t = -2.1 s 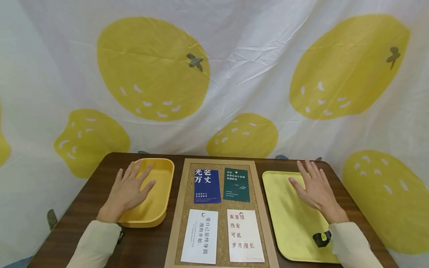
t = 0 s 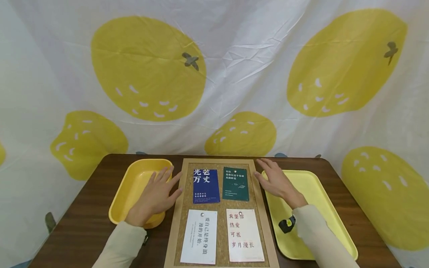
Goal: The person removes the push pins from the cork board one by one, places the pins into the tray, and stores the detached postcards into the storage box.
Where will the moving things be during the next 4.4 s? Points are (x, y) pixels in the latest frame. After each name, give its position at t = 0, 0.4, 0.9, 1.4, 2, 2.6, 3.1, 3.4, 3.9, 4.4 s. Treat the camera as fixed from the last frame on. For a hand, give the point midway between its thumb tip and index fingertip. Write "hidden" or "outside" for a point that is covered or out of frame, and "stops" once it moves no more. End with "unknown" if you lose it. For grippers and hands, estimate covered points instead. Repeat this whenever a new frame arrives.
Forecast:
left hand: (186, 178) (192, 180) (197, 183) (202, 186) (208, 192) (211, 195) (212, 196) (213, 198) unknown
right hand: (256, 164) (249, 164) (238, 165) (230, 168) (225, 169) (219, 170) (214, 171) (211, 171) (207, 171) (206, 171)

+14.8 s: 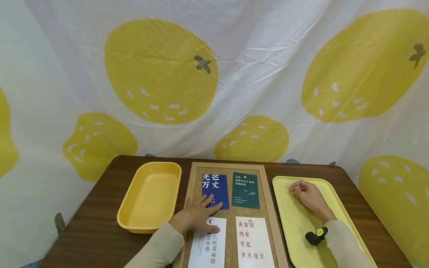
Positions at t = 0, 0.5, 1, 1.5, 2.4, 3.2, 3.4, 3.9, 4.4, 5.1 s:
right hand: (290, 185) (277, 180) (258, 178) (243, 182) (228, 180) (225, 175) (225, 175) stops

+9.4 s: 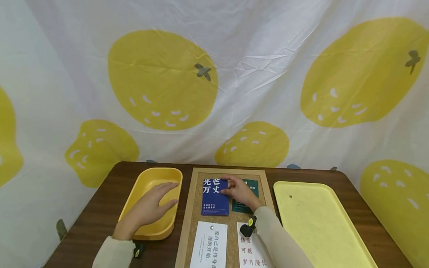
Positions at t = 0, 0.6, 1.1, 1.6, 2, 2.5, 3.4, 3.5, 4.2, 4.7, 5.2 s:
left hand: (182, 189) (179, 188) (168, 186) (154, 186) (147, 187) stops

